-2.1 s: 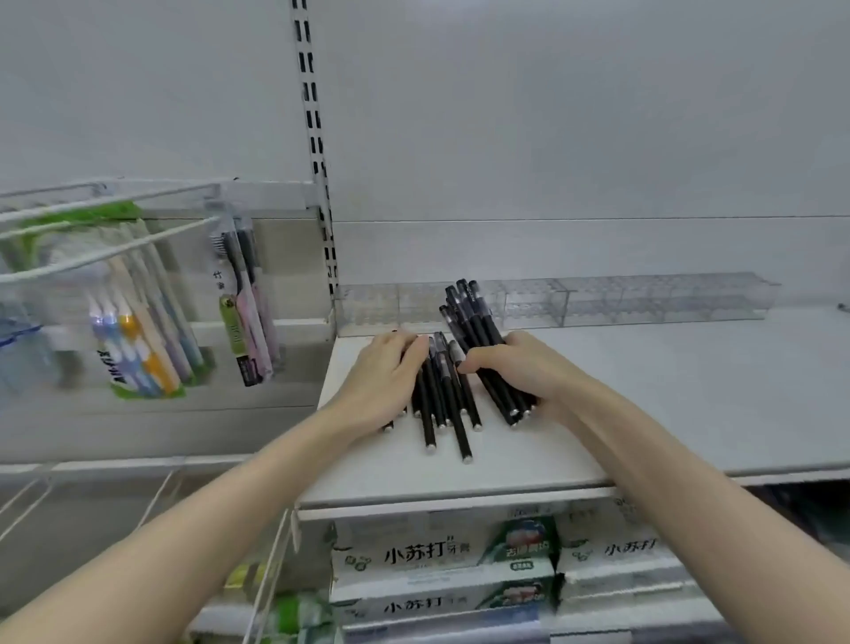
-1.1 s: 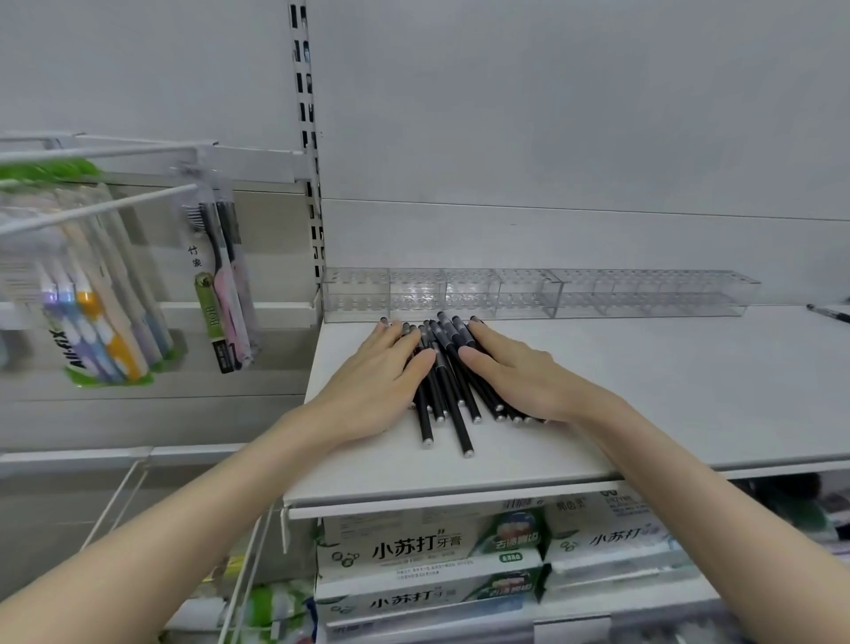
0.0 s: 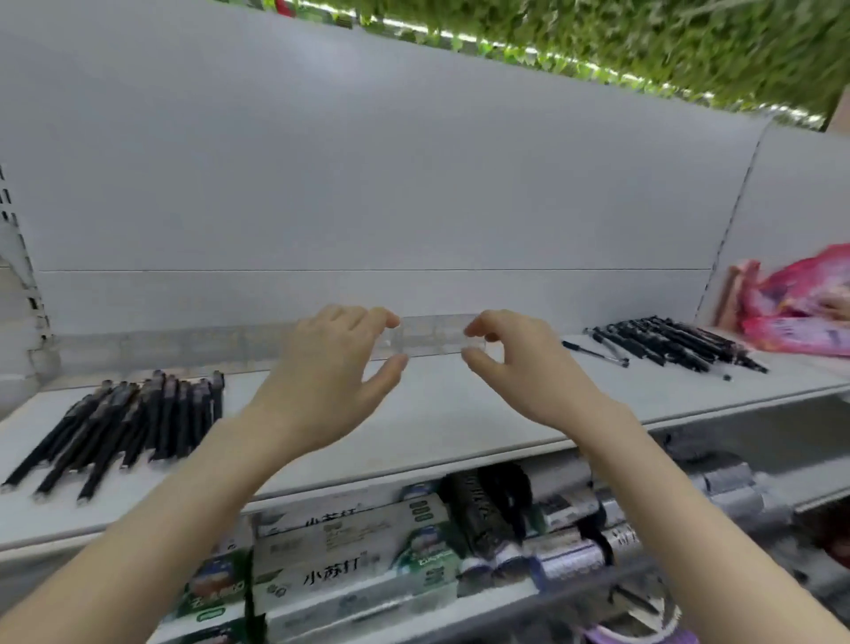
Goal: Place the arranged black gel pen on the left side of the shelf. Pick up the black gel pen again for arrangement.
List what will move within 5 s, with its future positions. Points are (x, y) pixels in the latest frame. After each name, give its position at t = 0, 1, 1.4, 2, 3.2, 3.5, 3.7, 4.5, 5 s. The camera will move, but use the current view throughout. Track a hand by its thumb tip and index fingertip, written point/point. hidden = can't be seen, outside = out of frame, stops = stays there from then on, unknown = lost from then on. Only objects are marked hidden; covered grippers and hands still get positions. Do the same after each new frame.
large bundle of black gel pens: hidden hidden hidden hidden (681, 311) (685, 317) (687, 311) (701, 300) (689, 312)
black gel pen: hidden hidden (642, 344) (642, 344) (642, 344) (640, 341) (675, 307) hidden hidden
black gel pen: hidden hidden hidden (686, 361) (686, 361) (686, 361) (686, 361) (686, 361) (664, 357)
left hand: (409, 353)/(394, 330) (626, 314)/(615, 303) (638, 321)/(621, 318) (652, 334)/(631, 333) (639, 324)/(628, 325) (625, 338)/(622, 342) (659, 302)/(657, 314) (668, 324)/(657, 321) (649, 336)/(636, 325)
right hand: (464, 339)/(463, 324) (651, 318)/(645, 314) (655, 318)/(646, 314) (659, 334)/(632, 318) (671, 303)/(658, 308) (669, 304)/(658, 313) (671, 299)/(660, 309) (687, 283)/(680, 291) (670, 300)/(674, 310)

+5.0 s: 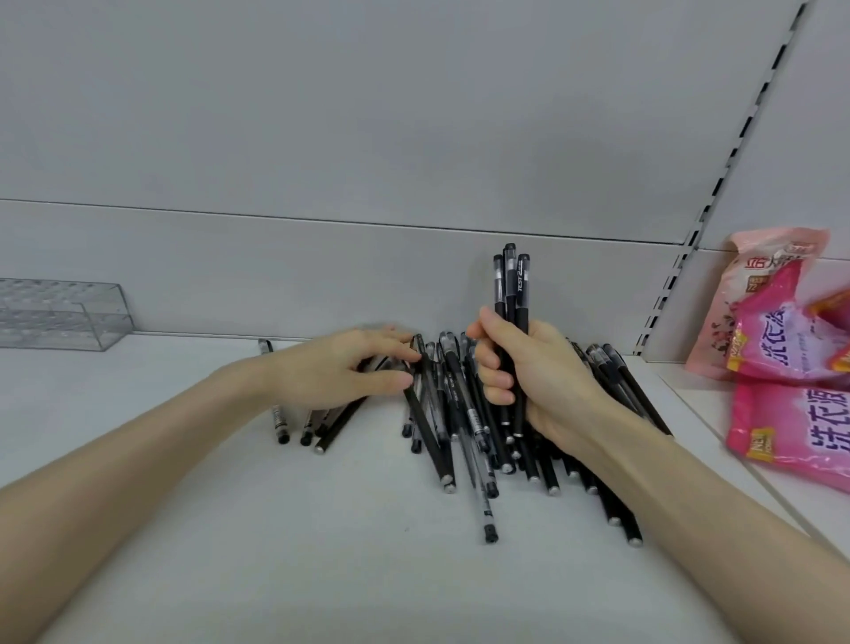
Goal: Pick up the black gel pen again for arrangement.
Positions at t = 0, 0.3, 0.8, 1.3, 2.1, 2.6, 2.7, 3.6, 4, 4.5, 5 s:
large bundle of black gel pens: (511, 343) (509, 340) (492, 348) (464, 350) (471, 355) (469, 364) (468, 364) (494, 347) (547, 348) (532, 358) (508, 363)
black gel pen: (426, 430) (390, 418) (390, 418) (411, 372) (450, 361) (448, 369) (448, 369) hidden hidden hidden hidden
black gel pen: (348, 412) (344, 412) (344, 412) (344, 412) (344, 412) (344, 412) (344, 412) (460, 337) hidden hidden hidden
left hand: (414, 378)/(431, 348) (421, 402)/(442, 355) (406, 407)/(414, 353) (400, 311)/(393, 266) (379, 381)/(395, 319) (388, 406)/(397, 343) (386, 406)/(395, 354) (462, 273)/(456, 243) (468, 425)/(446, 343) (455, 418)/(466, 347) (429, 406)/(423, 340)
right hand: (479, 310)/(471, 334) (475, 309)/(466, 332) (454, 318)/(442, 341) (421, 327)/(392, 346) (421, 337)/(437, 362) (418, 337)/(410, 347) (419, 339)/(409, 349) (451, 325)/(426, 323) (498, 324)/(534, 350) (487, 328)/(512, 358) (462, 338)/(483, 361)

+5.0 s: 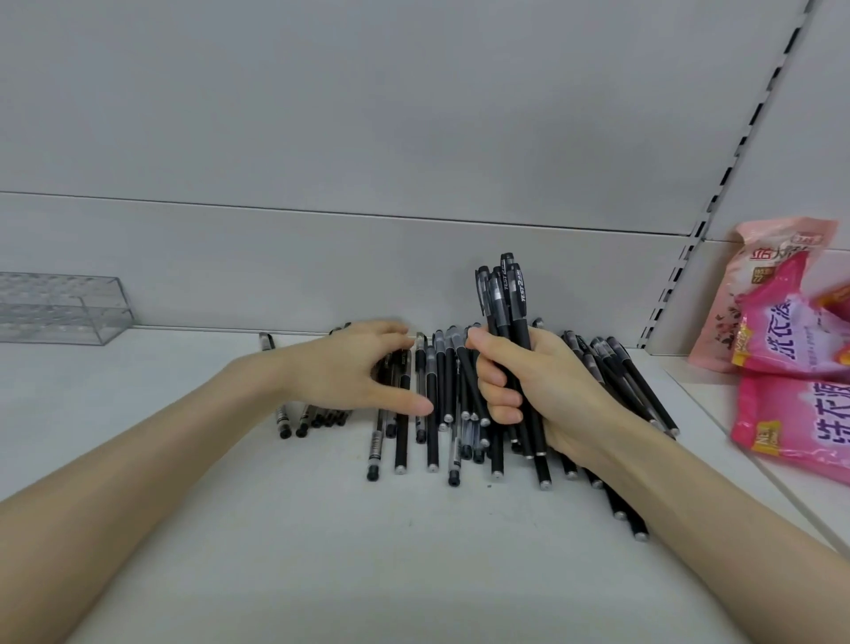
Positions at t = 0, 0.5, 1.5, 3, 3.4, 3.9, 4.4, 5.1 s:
large bundle of black gel pens: (513, 356) (511, 355) (533, 353) (547, 365) (535, 363) (502, 350) (472, 340) (467, 397)
black gel pen: (402, 418) (402, 418) (503, 350) hidden hidden hidden hidden hidden
small bunch of black gel pens: hidden (450, 378) (450, 378) (449, 352) (417, 316) (444, 276) hidden hidden
left hand: (432, 399)/(425, 333) (427, 412)/(408, 344) (491, 285)/(476, 265) (472, 354)/(458, 337) (443, 299)/(441, 304) (474, 252)/(482, 257) (527, 216)/(537, 172) (531, 270)/(548, 306)
right hand: (466, 331)/(487, 354) (463, 334)/(474, 349) (490, 326)/(471, 344) (500, 328)/(515, 343) (486, 326)/(486, 345) (458, 305)/(428, 310) (402, 377)/(416, 363) (395, 411)/(414, 413)

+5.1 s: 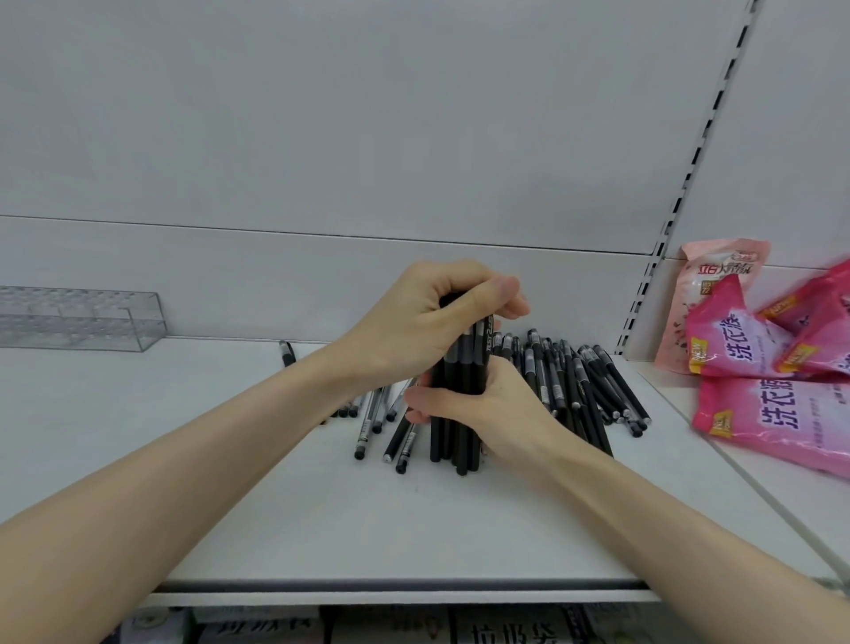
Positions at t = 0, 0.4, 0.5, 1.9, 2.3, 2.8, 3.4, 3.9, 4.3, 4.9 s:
large bundle of black gel pens: (462, 378) (526, 328) (536, 327) (533, 343) (523, 346) (515, 350) (510, 346) (479, 352) (485, 357) (500, 360)
small bunch of black gel pens: hidden (457, 381) (457, 381) (445, 326) (421, 338) (409, 336) (420, 323) (434, 303) hidden hidden
left hand: (509, 275)/(525, 304) (486, 286)/(487, 287) (477, 329)/(468, 329) (468, 295)/(469, 301) (446, 300)/(443, 300) (427, 292)/(422, 300) (439, 286)/(434, 289) (456, 264)/(464, 288) (427, 303)/(422, 334) (404, 361)/(391, 374)
right hand: (403, 393)/(419, 394) (475, 324)/(496, 331) (487, 320)/(505, 326) (485, 331)/(478, 337) (472, 336)/(470, 338) (467, 342)/(463, 345) (462, 337)/(455, 344) (439, 346)/(429, 325) (445, 355)/(443, 350) (452, 355)/(460, 360)

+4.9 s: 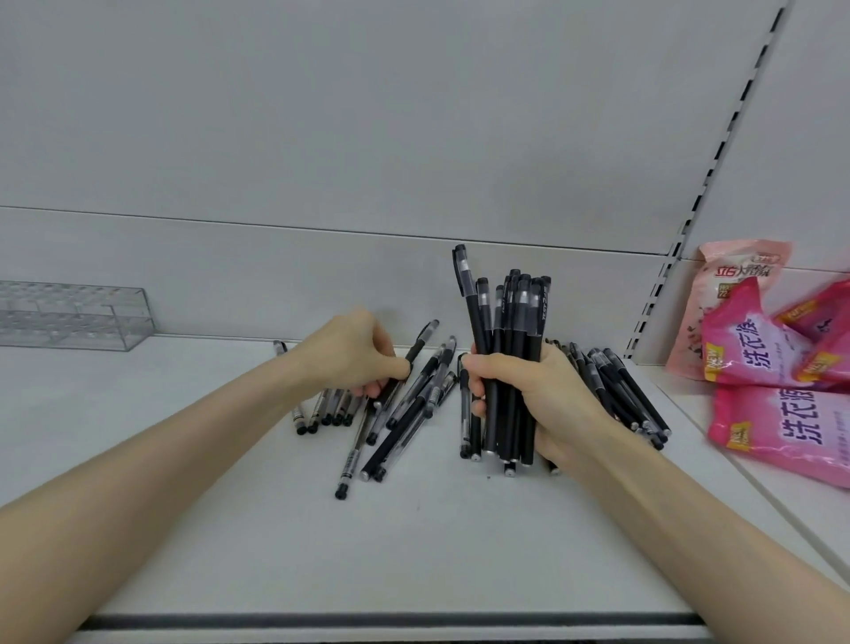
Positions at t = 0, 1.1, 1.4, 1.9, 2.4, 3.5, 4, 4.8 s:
large bundle of black gel pens: (509, 369) (497, 370) (489, 369) (463, 385) (462, 389) outside outside outside
clear-barrel gel pen: (364, 432) (350, 454) (350, 454) (350, 454) (350, 454) hidden hidden hidden
black gel pen: (400, 425) (397, 421) (422, 380) hidden hidden hidden hidden hidden
left hand: (405, 365)/(391, 379) (407, 439)/(372, 441) (439, 400)/(403, 413) (511, 320)/(471, 267) (535, 360)/(527, 299) unknown
right hand: (458, 362)/(466, 368) (450, 368)/(444, 349) (440, 366)/(434, 364) (410, 400)/(415, 382) (411, 439)/(415, 429) unknown

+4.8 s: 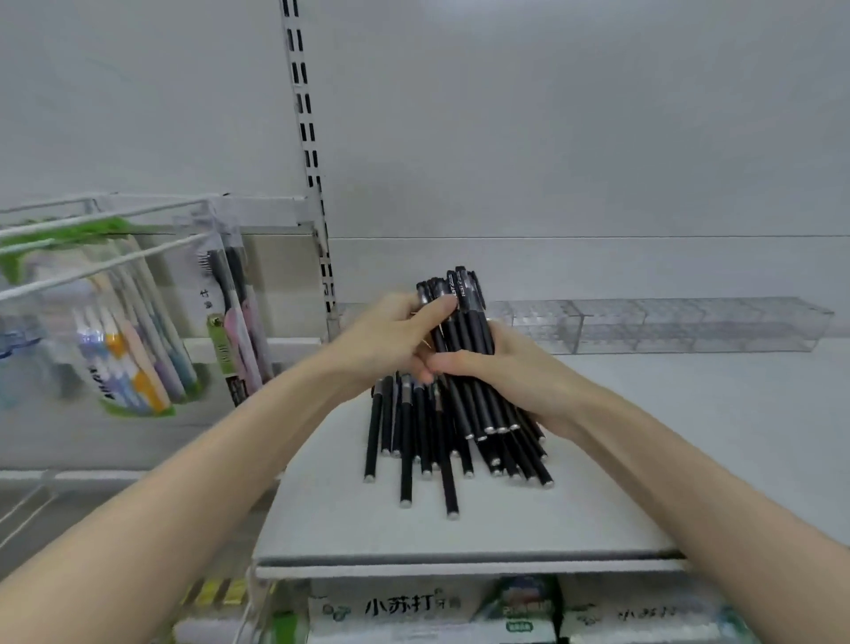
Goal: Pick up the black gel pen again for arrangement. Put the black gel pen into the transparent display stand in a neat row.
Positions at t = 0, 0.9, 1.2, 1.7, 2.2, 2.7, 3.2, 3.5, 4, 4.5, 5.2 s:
large bundle of black gel pens: (467, 353) (474, 403) (479, 404) (479, 404) (479, 404) (479, 404) hidden hidden hidden hidden hidden
left hand: (456, 295)/(456, 332) (445, 375)/(432, 340) (442, 373)/(430, 339) (466, 331)/(461, 312) (837, 355)/(745, 296) outside outside outside outside outside outside
right hand: (430, 356)/(424, 354) (477, 366)/(490, 332) (481, 359)/(492, 332) (523, 334)/(527, 323) outside outside outside outside outside outside outside

